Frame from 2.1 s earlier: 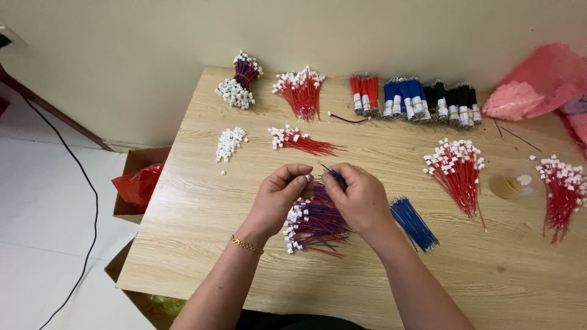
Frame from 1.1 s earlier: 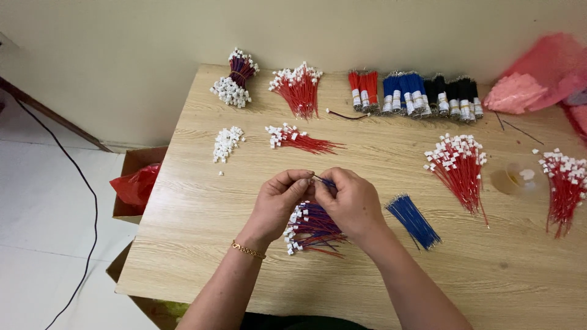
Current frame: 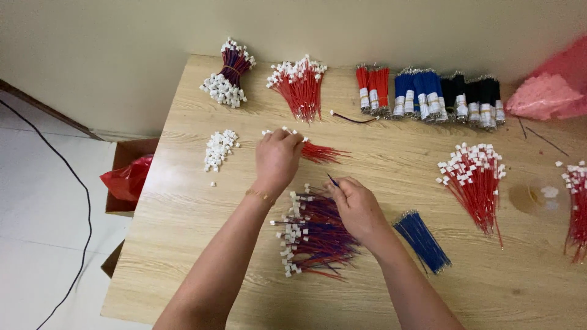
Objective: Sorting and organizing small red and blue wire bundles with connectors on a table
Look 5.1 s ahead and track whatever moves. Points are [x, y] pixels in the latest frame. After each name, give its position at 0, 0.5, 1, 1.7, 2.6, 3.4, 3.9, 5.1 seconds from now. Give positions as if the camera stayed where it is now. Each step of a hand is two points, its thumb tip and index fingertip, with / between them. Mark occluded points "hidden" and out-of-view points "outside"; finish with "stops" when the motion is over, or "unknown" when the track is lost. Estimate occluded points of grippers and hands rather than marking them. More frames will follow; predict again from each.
small bunch of blue wires: [334, 182] [345, 170] [337, 188] [347, 216] [343, 217] [381, 196] [399, 204] [388, 227]
red wire with white connector: hidden hidden [325, 180] [321, 211] [317, 213] [335, 204] hidden hidden
left hand: [301, 145]/[301, 140] [314, 141]/[310, 135] [322, 180]/[326, 173] [311, 207]/[317, 204] [303, 203]/[313, 197] [308, 197]/[313, 190] [358, 243]/[359, 239] [341, 235]/[347, 227]
right hand: [331, 181]/[327, 188] [341, 173]/[338, 176] [332, 191]/[332, 194] [327, 220]/[329, 214] [327, 223]/[330, 221] [369, 191]/[359, 195] [396, 191]/[383, 188] [383, 235]/[385, 230]

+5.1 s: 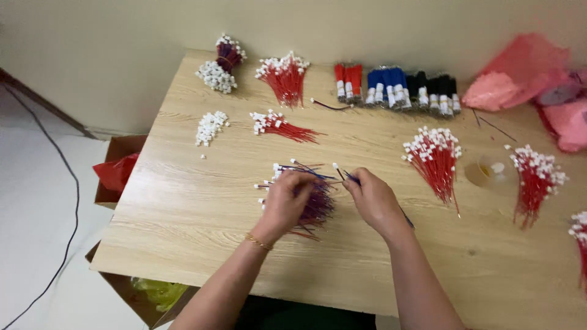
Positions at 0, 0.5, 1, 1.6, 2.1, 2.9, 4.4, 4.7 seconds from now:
small bunch of blue wires: [352, 180] [320, 161] [314, 142] [301, 148] [309, 173] [304, 178] [322, 139] [312, 142]
pile of red and blue wires with connectors: [303, 198] [299, 210] stops
red wire with white connector: hidden hidden hidden [289, 149] [290, 168] [286, 172] hidden hidden
left hand: [312, 187]/[317, 180] [268, 134]/[268, 129] [280, 127]/[276, 124] [285, 148]/[285, 141] [284, 169]/[289, 167] [276, 167]/[285, 164] [284, 120]/[281, 118] [286, 123]/[285, 117]
right hand: [347, 184]/[350, 184] [314, 160]/[313, 162] [311, 145]/[312, 143] [296, 152]/[296, 150] [294, 173]/[296, 173] [293, 175]/[297, 176] [318, 141]/[315, 148] [308, 144]/[309, 148]

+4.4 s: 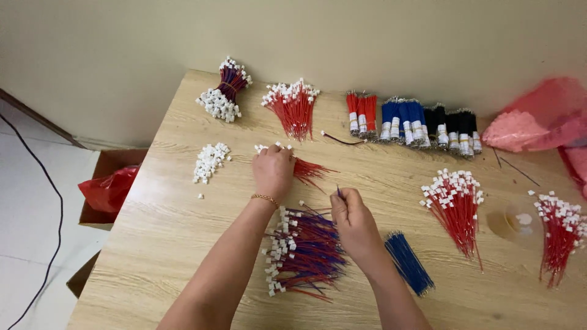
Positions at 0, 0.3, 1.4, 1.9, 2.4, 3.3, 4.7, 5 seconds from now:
small bunch of blue wires: [340, 194] [331, 201] [330, 253] [317, 255] [316, 248] [326, 216] hidden hidden
small pile of red wires with white connectors: [303, 168] [303, 168] [303, 168] [303, 168] [303, 168] [303, 168] [319, 193] [319, 193]
red wire with white connector: hidden hidden [300, 242] [294, 243] [299, 237] [313, 214] hidden hidden
left hand: [293, 158]/[289, 156] [298, 171]/[297, 164] [287, 235]/[296, 231] [283, 235]/[292, 229] [291, 232]/[298, 227] [279, 178]/[277, 160] [314, 167]/[317, 165] [309, 171]/[306, 170]
right hand: [336, 198]/[331, 202] [326, 205]/[326, 207] [310, 254]/[310, 249] [298, 258]/[303, 255] [303, 250]/[306, 247] [317, 217]/[319, 215] [317, 235]/[311, 227] [346, 221]/[345, 212]

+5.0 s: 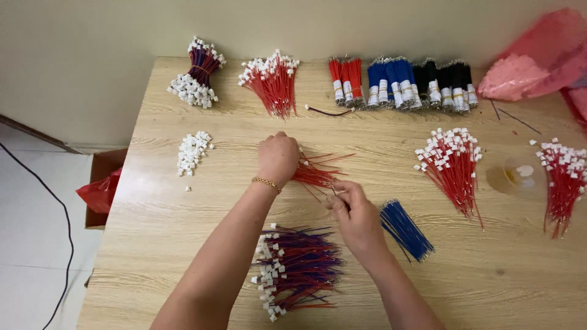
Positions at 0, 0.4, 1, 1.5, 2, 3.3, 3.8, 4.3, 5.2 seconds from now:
thick bunch of blue wires: hidden hidden hidden hidden hidden hidden hidden [396, 216] [413, 209]
loose pile of blue wires: [406, 230] [406, 230] [406, 230] [406, 230] [406, 230] [406, 230] [395, 223] [397, 239] [405, 238]
red wire with white connector: hidden hidden [286, 217] [284, 234] [282, 235] [285, 225] hidden hidden hidden
left hand: [295, 149]/[291, 149] [296, 150]/[297, 146] [279, 204]/[279, 191] [275, 215]/[280, 204] [272, 216]/[278, 204] [280, 216]/[282, 207] [274, 229]/[273, 222] [389, 278]/[395, 258] [412, 280]/[414, 231]
right hand: [331, 198]/[330, 188] [332, 190]/[329, 187] [294, 227]/[292, 225] [291, 244]/[294, 247] [291, 247]/[294, 249] [287, 233]/[294, 234] [400, 232]/[413, 224] [400, 228]/[406, 222] [422, 219]/[417, 210]

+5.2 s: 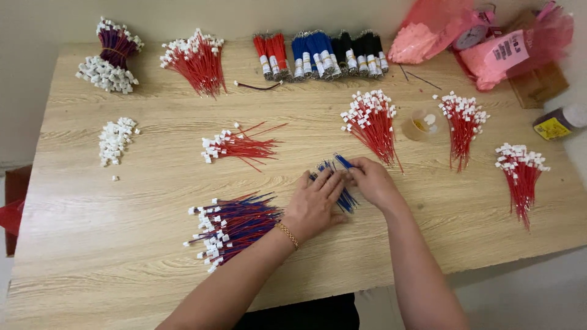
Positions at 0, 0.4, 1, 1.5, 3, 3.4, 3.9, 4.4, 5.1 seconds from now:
thick bunch of blue wires: [344, 163] [346, 152] [315, 155] [287, 158] [255, 188] [242, 195] [236, 195] [233, 192] [282, 145]
red wire with white connector: hidden hidden hidden hidden [234, 188] [224, 198] [220, 198] [220, 198] hidden
left hand: [348, 223]/[345, 180] [350, 226]/[346, 182] [291, 161]/[293, 134] [232, 126]/[236, 123] [222, 191]/[232, 188] [213, 195]/[221, 188] [210, 195]/[217, 186] [216, 198]/[220, 190] [236, 132]/[234, 125]
right hand: [352, 170]/[348, 163] [350, 159]/[347, 158] [290, 181]/[291, 182] [280, 162]/[280, 164] [240, 197]/[242, 191] [229, 201]/[236, 191] [220, 201]/[231, 194] [220, 199]/[230, 196] [277, 147]/[274, 150]

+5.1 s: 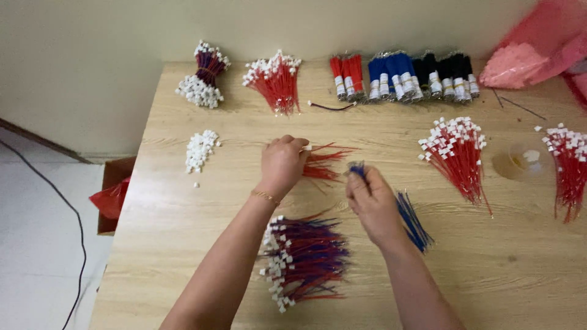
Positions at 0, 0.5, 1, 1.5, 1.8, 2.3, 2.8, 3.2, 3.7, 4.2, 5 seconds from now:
thick bunch of blue wires: [358, 172] [353, 174] [312, 215] [315, 215] [312, 219] [304, 222] [318, 199] [358, 169] [338, 175] [319, 203] [309, 227]
red wire with white connector: hidden hidden hidden hidden hidden hidden hidden hidden [297, 156] [301, 198] [289, 225]
left hand: [308, 153]/[306, 146] [303, 145]/[304, 141] [289, 212]/[294, 206] [285, 218]/[290, 211] [279, 219]/[285, 206] [278, 219]/[284, 207] [280, 209]/[282, 200] [278, 171]/[282, 165] [293, 158]/[294, 152] [297, 202]/[300, 193] [275, 210]/[288, 214]
right hand: [353, 174]/[348, 177] [345, 174]/[342, 181] [299, 217]/[301, 216] [301, 220]/[309, 220] [295, 224]/[303, 219] [290, 227]/[296, 222] [311, 201]/[305, 212] [354, 170]/[346, 175] [334, 176]/[331, 182] [308, 207]/[306, 207] [294, 232]/[299, 228]

